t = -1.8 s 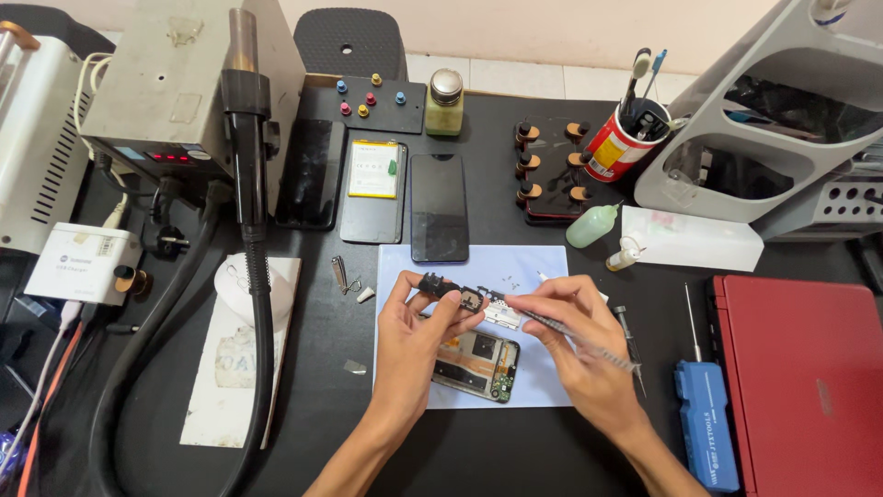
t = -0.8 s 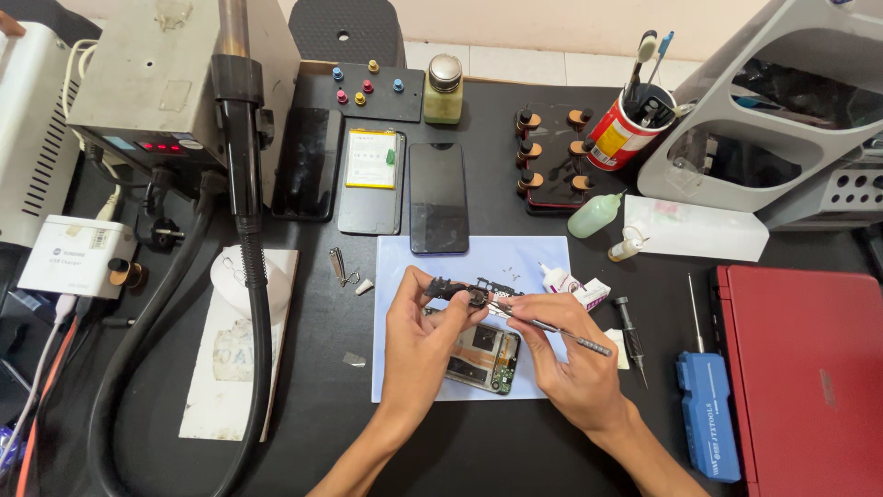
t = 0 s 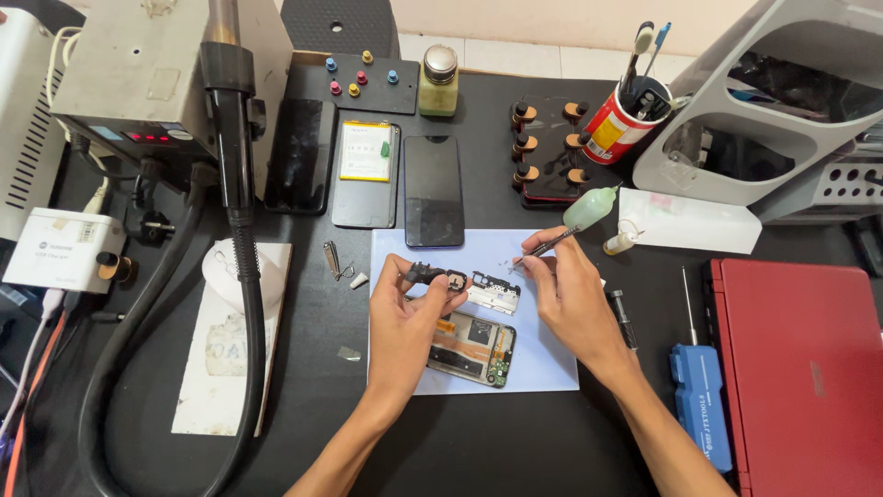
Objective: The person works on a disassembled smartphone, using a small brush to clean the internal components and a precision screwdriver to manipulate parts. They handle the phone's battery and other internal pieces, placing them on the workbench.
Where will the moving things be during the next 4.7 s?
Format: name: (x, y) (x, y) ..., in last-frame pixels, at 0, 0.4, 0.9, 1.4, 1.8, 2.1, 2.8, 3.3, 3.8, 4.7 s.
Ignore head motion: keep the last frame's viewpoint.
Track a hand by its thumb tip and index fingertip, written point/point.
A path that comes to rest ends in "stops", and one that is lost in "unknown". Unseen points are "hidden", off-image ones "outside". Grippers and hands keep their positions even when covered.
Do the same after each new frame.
metal tweezers: (546, 246) (556, 276) (544, 285) (551, 280) (561, 244) (560, 245) (550, 281) (557, 282) (574, 248) (636, 283)
right hand: (532, 259)/(531, 253) (520, 290)/(521, 272) (508, 301)/(506, 283) (511, 294)/(511, 279) (534, 261)/(539, 249) (535, 260)/(539, 246) (510, 298)/(512, 277) (508, 298)/(512, 278) (540, 258)/(546, 247) (620, 318)/(627, 298)

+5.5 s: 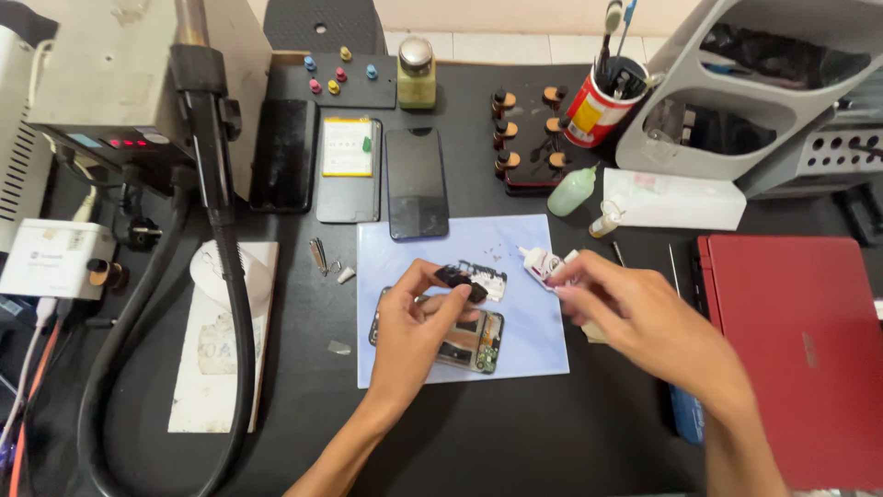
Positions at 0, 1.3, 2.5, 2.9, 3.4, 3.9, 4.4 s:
black phone speaker module: (461, 283) (559, 256) (485, 295) stops
disassembled smartphone frame: (444, 333) (425, 335) (478, 353) (479, 354) (480, 356) (482, 355) (483, 363)
left hand: (466, 288)/(461, 286) (448, 366)/(458, 302) (479, 313)/(488, 291) (483, 315)/(497, 299) (484, 317)/(496, 307) (476, 298)/(488, 311) (468, 295)/(496, 304)
right hand: (562, 291)/(562, 285) (569, 266)/(568, 220) (514, 303)/(506, 296) (510, 308)/(525, 285) (508, 306)/(532, 285) (517, 299)/(549, 282) (518, 299)/(505, 299)

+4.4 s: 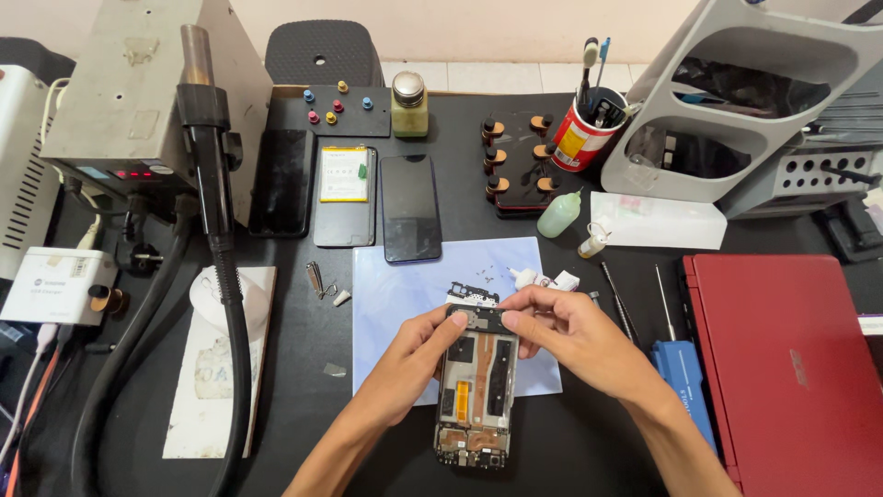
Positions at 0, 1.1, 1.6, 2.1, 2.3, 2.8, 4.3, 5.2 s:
black phone speaker module: (481, 320) (482, 331) (517, 384) (524, 400) (523, 396) (528, 390) (561, 408) (493, 336)
disassembled smartphone frame: (476, 384) (473, 378) (477, 394) (478, 403) (478, 402) (478, 402) (485, 410) (484, 398)
left hand: (462, 317)/(490, 326) (477, 345)/(486, 321) (479, 355)/(472, 265) (482, 361)/(474, 269) (482, 362)/(475, 271) (479, 362)/(468, 272) (485, 372)/(481, 286) (489, 368)/(495, 332)
right hand: (510, 321)/(498, 321) (519, 337)/(514, 325) (540, 378)/(538, 399) (541, 403)/(546, 417) (542, 396)/(550, 413) (546, 393)/(556, 404) (582, 415)/(651, 410) (534, 348)/(534, 325)

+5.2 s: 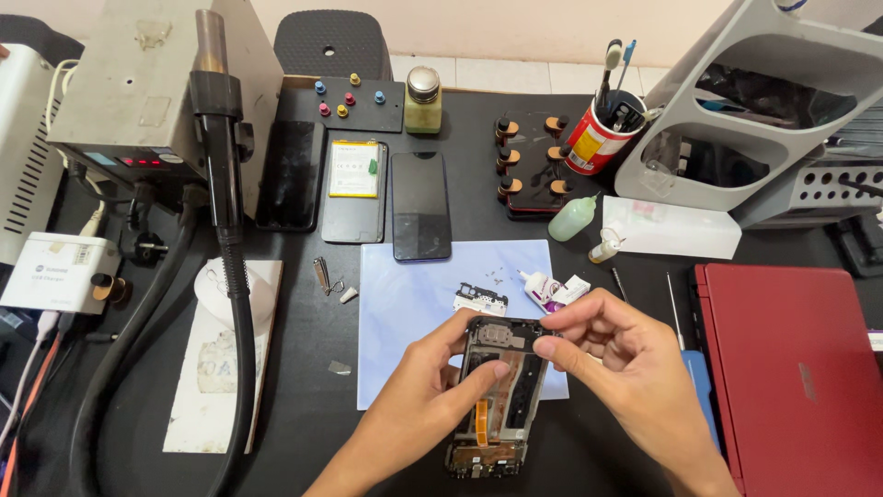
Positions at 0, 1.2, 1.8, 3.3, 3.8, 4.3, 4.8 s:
black phone speaker module: (508, 335) (498, 326) (500, 333) (516, 341) (506, 344) (494, 319) (480, 315)
disassembled smartphone frame: (497, 398) (489, 402) (492, 406) (502, 399) (496, 407) (491, 385) (480, 381)
left hand: (503, 368)/(510, 332) (475, 325)/(502, 329) (487, 333)/(507, 340) (502, 355)/(516, 346) (494, 350)/(510, 346) (473, 321)/(496, 315) (469, 321)/(480, 323)
right hand: (548, 349)/(549, 326) (551, 317)/(536, 319) (529, 341)/(525, 342) (525, 349)/(514, 331) (514, 345)/(515, 343) (522, 325)/(507, 312) (510, 315)/(502, 317)

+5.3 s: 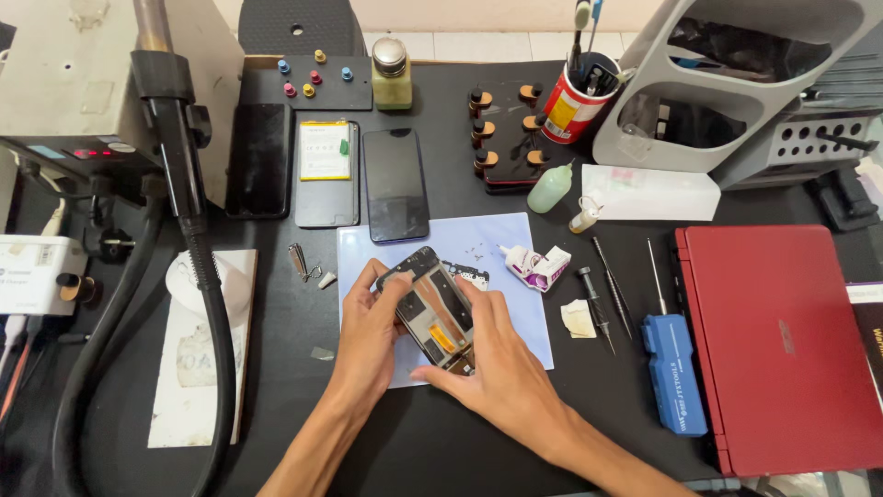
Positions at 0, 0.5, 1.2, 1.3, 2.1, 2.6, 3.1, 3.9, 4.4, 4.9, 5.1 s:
black phone speaker module: (410, 266) (398, 325) hidden hidden hidden hidden hidden (397, 309) stops
disassembled smartphone frame: (437, 315) (442, 347) (456, 347) stops
black precision screwdriver: (596, 306) (596, 306) (595, 307) (596, 307) (653, 259) (596, 256) (559, 287) (437, 305) (417, 282) (420, 272) (422, 272)
left hand: (404, 276)/(398, 291) (379, 272)/(371, 265) (442, 298)/(448, 293) (455, 294)/(451, 288) (449, 263)/(457, 255) (478, 280)/(479, 283) (475, 297)/(478, 301) (395, 356)/(388, 319) (407, 364)/(402, 336) stops
right hand: (418, 371)/(460, 277) (451, 396)/(446, 306) (564, 307)/(598, 307) (571, 299)/(604, 298) (634, 253)/(651, 250) (583, 262)/(595, 245) (556, 295)/(565, 271) (461, 313)/(466, 282) (443, 286)/(459, 259) (441, 270)/(464, 243) (440, 271)/(464, 246)

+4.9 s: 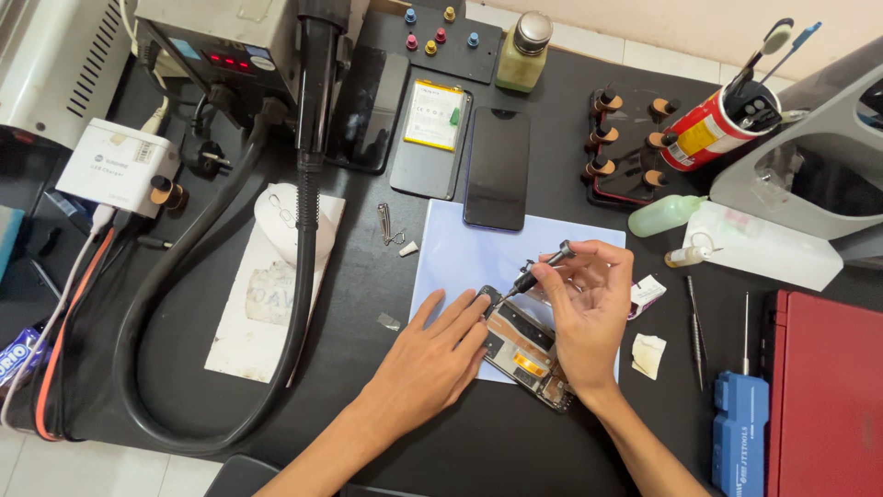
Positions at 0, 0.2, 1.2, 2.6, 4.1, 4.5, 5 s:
black phone speaker module: (487, 298) (487, 298) (487, 298) (487, 298) hidden (480, 326) hidden
black precision screwdriver: (537, 272) (538, 273) (519, 296) (579, 275) (615, 277) (547, 300) (578, 336)
left hand: (481, 353)/(479, 328) (482, 352)/(481, 328) (488, 375)/(480, 331) (486, 365)/(489, 304) (489, 374)/(493, 303) (487, 376)/(484, 295) (504, 379)/(523, 323)
right hand: (540, 271)/(575, 250) (540, 272)/(573, 253) (521, 312)/(543, 296) (597, 274)/(621, 263) (622, 280)/(653, 264) (547, 315)/(534, 286) (543, 343)/(549, 317)

